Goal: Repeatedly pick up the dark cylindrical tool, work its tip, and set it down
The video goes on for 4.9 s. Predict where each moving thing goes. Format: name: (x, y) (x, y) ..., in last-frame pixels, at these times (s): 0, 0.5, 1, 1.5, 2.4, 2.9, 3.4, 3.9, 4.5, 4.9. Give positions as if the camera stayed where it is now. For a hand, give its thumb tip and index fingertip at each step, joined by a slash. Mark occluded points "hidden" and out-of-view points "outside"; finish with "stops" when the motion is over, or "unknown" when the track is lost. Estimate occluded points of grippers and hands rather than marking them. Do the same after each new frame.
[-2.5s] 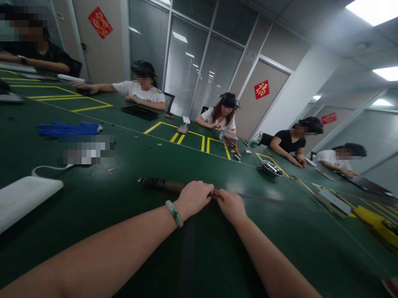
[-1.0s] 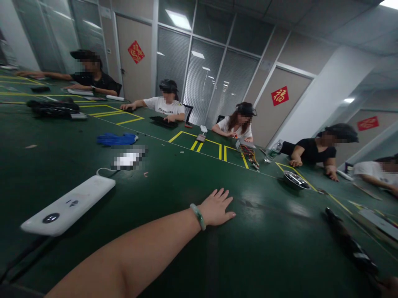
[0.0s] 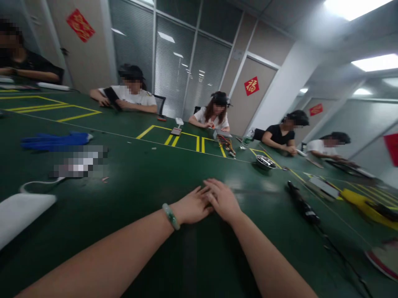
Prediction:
dark cylindrical electric screwdriver with cord: (302, 204) (302, 201) (295, 198) (196, 179) (181, 187) (179, 185) (181, 186) stops
left hand: (215, 209)/(220, 195) (215, 210)/(221, 196) (216, 209)/(222, 193) (219, 197)/(223, 178) (209, 199)/(210, 194) stops
right hand: (212, 193)/(210, 181) (299, 206)/(318, 214) (299, 204)/(309, 208) (216, 190)/(216, 180) (229, 187)/(227, 188) (230, 199)/(230, 194) (227, 210)/(228, 207) (226, 214)/(228, 216) (223, 191)/(221, 192) (217, 195)/(216, 194)

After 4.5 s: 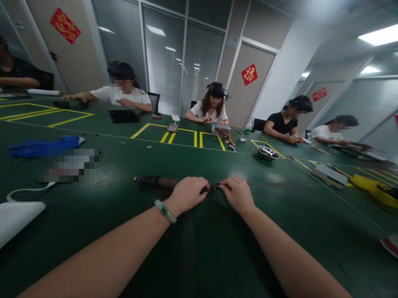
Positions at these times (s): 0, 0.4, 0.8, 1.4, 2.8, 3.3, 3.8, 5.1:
dark cylindrical electric screwdriver with cord: (172, 184) (172, 185) (171, 184) (170, 184) hidden (303, 196) stops
left hand: (209, 193)/(209, 190) (208, 193)/(208, 190) (208, 193)/(207, 191) (206, 192)/(209, 186) (209, 197)/(211, 181) (209, 199)/(209, 183) (203, 211)/(215, 192) (211, 205)/(216, 189)
right hand: (221, 186)/(220, 186) (216, 191)/(215, 190) (214, 192)/(212, 190) (212, 191)/(212, 190) unknown

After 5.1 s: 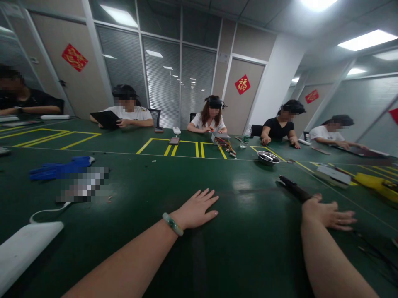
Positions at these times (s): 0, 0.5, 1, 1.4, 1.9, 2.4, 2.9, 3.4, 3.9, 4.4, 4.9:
dark cylindrical electric screwdriver with cord: (300, 193) (299, 191) (271, 191) (244, 191) (188, 194) (196, 195) (183, 197) stops
right hand: (314, 195)/(330, 197) (304, 196)/(318, 198) unknown

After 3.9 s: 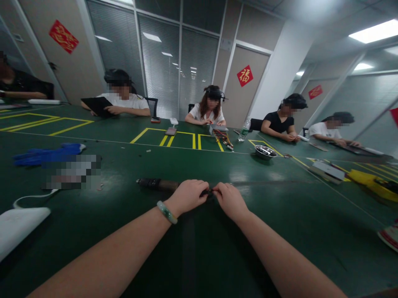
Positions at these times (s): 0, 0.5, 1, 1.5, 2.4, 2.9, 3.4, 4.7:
dark cylindrical electric screwdriver with cord: (173, 187) (172, 186) (173, 186) (173, 187) (207, 185) (255, 190) (300, 195) (300, 195)
left hand: (208, 195)/(207, 193) (208, 194)/(205, 194) (208, 194)/(206, 194) (207, 195)/(207, 191) (207, 195)/(211, 180) (209, 200)/(209, 185) (209, 201)/(209, 185) (203, 205)/(211, 187)
right hand: (216, 191)/(215, 192) (215, 194)/(214, 194) (214, 192)/(213, 193) (213, 192)/(213, 194) (243, 185)/(239, 186) unknown

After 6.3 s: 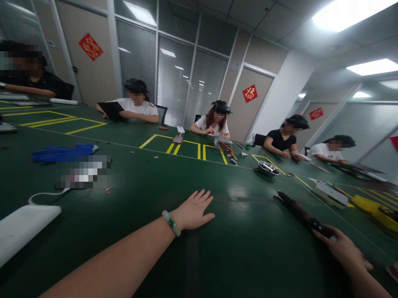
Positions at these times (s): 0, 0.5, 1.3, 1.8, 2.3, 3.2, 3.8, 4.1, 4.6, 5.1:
dark cylindrical electric screwdriver with cord: (305, 217) (240, 196) (174, 196) stops
left hand: (214, 216)/(216, 198) (219, 216)/(222, 188) (207, 202)/(213, 190) (210, 206)/(210, 201) (211, 206)/(210, 202) (211, 204)/(210, 202) (212, 204)/(209, 203) (211, 204)/(209, 203) (211, 204)/(209, 203) (210, 204)/(210, 199)
right hand: (318, 228)/(323, 226) (252, 206)/(252, 196) (218, 216)/(217, 204) (226, 202)/(226, 200) (233, 212)/(232, 213) (222, 203)/(220, 202) (219, 205)/(218, 205) (217, 205)/(217, 206) (217, 203)/(215, 203) (216, 201)/(213, 197)

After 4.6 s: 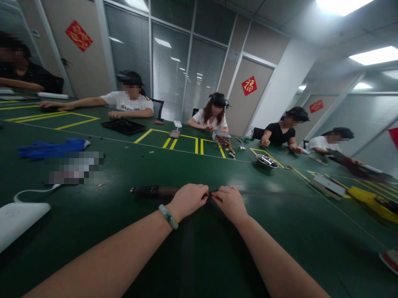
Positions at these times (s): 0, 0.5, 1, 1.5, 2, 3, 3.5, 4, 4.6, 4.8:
dark cylindrical electric screwdriver with cord: (169, 193) (169, 193) (200, 189) (249, 198) (301, 207) (301, 207) (296, 199) (278, 193) (170, 195) (170, 195)
left hand: (208, 197)/(205, 197) (206, 198)/(207, 193) (208, 201)/(213, 192) (208, 198)/(209, 185) (208, 200)/(204, 185) (210, 205)/(210, 190) (212, 206)/(212, 190) (212, 206)/(214, 185) (212, 192)/(213, 172) (212, 192)/(212, 176)
right hand: (214, 197)/(212, 196) (213, 195)/(210, 191) (235, 191)/(235, 192) unknown

